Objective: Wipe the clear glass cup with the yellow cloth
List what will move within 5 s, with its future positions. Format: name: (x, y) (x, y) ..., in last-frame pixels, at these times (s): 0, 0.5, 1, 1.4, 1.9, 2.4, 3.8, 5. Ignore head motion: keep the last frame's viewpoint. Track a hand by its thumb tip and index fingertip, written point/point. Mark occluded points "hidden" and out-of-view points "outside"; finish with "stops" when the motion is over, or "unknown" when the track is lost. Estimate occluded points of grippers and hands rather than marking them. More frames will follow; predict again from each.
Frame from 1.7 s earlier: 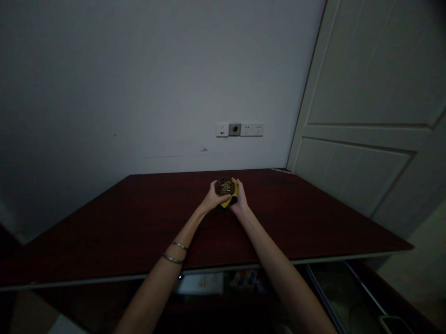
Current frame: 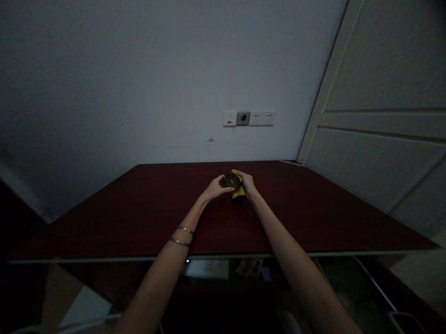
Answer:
left hand: (234, 190)/(231, 177) (233, 190)/(223, 174) (233, 188)/(230, 176) (234, 189)/(227, 175) (235, 186)/(232, 175) (234, 188)/(223, 174) (234, 187)/(231, 175) (235, 186)/(223, 174)

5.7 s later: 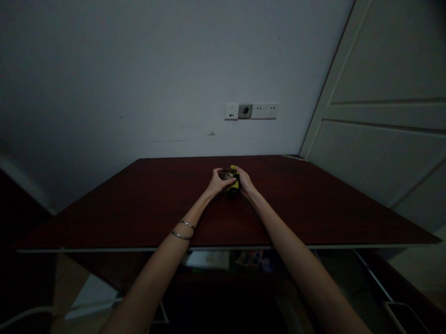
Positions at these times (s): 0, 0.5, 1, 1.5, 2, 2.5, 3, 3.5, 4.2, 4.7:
yellow cloth with dark backing: (235, 184) (238, 184) (236, 184) (236, 184) (238, 181) (229, 165) (229, 167) (230, 168) (240, 170) (237, 171)
left hand: (234, 179)/(222, 168) (232, 182)/(232, 172) (235, 181)/(227, 169) (234, 182)/(227, 169) (235, 180)/(226, 167) (236, 183)/(230, 167) (235, 181)/(230, 166) (232, 177)/(222, 163) (232, 178)/(223, 164) (230, 181)/(229, 166)
right hand: (236, 168)/(232, 167) (239, 169)/(235, 169) (237, 168)/(233, 168) (238, 167)/(234, 168) (238, 166)/(235, 165) (229, 166)/(222, 162) (231, 169)/(225, 165) (227, 170)/(226, 173) (236, 161)/(232, 159) (231, 166)/(224, 166)

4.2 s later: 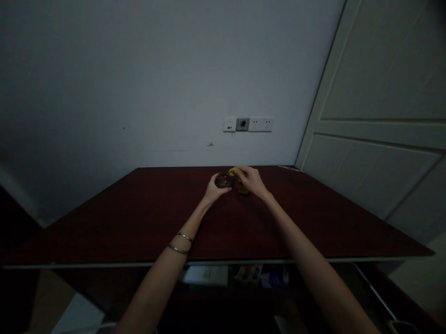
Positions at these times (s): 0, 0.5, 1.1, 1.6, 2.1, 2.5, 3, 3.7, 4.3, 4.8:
clear glass cup: (224, 181) (225, 184) (224, 181) (224, 183) (224, 182) (219, 179) (219, 179) (239, 181) (278, 186) (280, 191)
yellow cloth with dark backing: (238, 182) (235, 182) (238, 180) (225, 176) (235, 184) (243, 182) (235, 199) stops
left hand: (231, 189)/(222, 175) (229, 192)/(228, 177) (232, 191)/(221, 174) (234, 192)/(226, 175) (232, 192)/(227, 176) (223, 184)/(221, 175) (223, 184)/(220, 174) (240, 191)/(239, 179) (283, 198)/(274, 185) (283, 203)/(274, 190)
right hand: (235, 172)/(230, 170) (230, 178)/(223, 177) (234, 169)/(230, 168) (223, 176)/(219, 176) (233, 187)/(228, 185) (243, 181)/(238, 182) (230, 194)/(228, 180) (243, 190)/(240, 174) (283, 196)/(277, 182) (285, 201)/(278, 187)

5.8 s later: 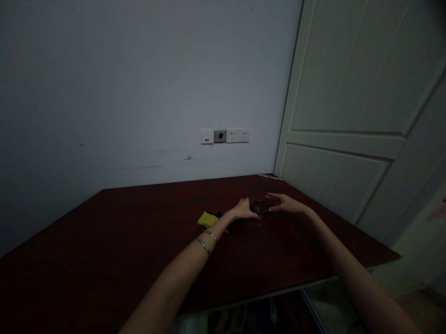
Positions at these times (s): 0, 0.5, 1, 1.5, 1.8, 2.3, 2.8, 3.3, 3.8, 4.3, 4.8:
clear glass cup: (260, 208) (260, 208) (260, 208) (260, 208) (260, 208) (260, 208) (260, 208) (259, 209) (256, 203) (198, 192) (149, 217)
left hand: (257, 216)/(251, 200) (200, 203)/(198, 197) (188, 211)/(189, 206) (189, 211)/(190, 207) (189, 211)/(190, 207) (193, 204)/(190, 202) (249, 210)/(240, 193) (259, 219)/(256, 208) (255, 213)/(255, 202) (192, 202)/(199, 189) (142, 228)/(151, 213)
right hand: (269, 210)/(263, 193) (220, 195)/(217, 191) (217, 204)/(214, 202) (218, 203)/(216, 201) (219, 203)/(217, 200) (229, 188)/(227, 177) (268, 210)/(269, 185) (264, 218)/(263, 195) (260, 213)/(262, 189) (198, 203)/(208, 176) (149, 230)/(161, 197)

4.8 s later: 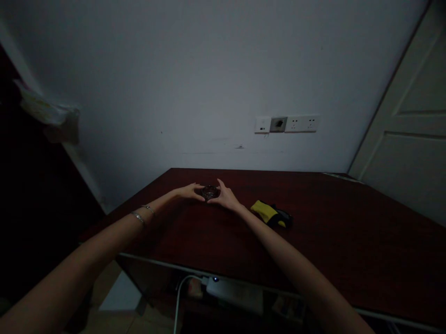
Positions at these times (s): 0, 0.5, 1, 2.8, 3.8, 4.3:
yellow cloth with dark backing: (270, 214) (270, 214) (270, 214) (275, 214) (265, 199) (249, 197)
left hand: (204, 201)/(209, 190) (203, 206)/(208, 194) (204, 207)/(209, 196) (263, 212)/(267, 213) (261, 187)/(266, 183) (245, 201)/(249, 203)
right hand: (210, 203)/(218, 178) (208, 209)/(217, 182) (208, 209)/(217, 183) (285, 207)/(279, 199) (275, 181)/(272, 178) (274, 177)/(271, 175)

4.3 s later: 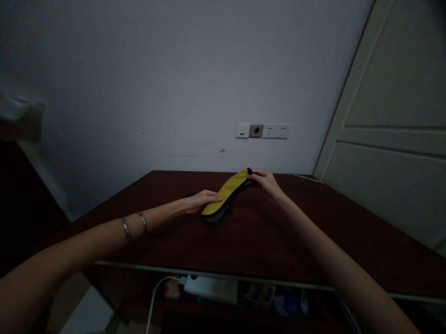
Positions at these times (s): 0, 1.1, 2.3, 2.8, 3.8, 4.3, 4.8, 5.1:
clear glass cup: (190, 200) (190, 200) (190, 200) (190, 200) (190, 196) (209, 192) (237, 195) (238, 197)
yellow cloth with dark backing: (226, 195) (182, 213) (189, 210) (193, 202) (191, 203) (209, 198) (236, 202) (237, 206)
left hand: (222, 199)/(226, 201) (163, 215)/(158, 213) (166, 211)/(169, 208) (175, 200)/(179, 194) (181, 188)/(188, 192) (196, 182)/(202, 186) unknown
right hand: (248, 176)/(246, 175) (204, 215)/(204, 210) (211, 211)/(209, 207) (210, 195)/(208, 194) (200, 193)/(198, 189) (221, 188)/(217, 184) (249, 192)/(243, 188) (250, 195)/(244, 191)

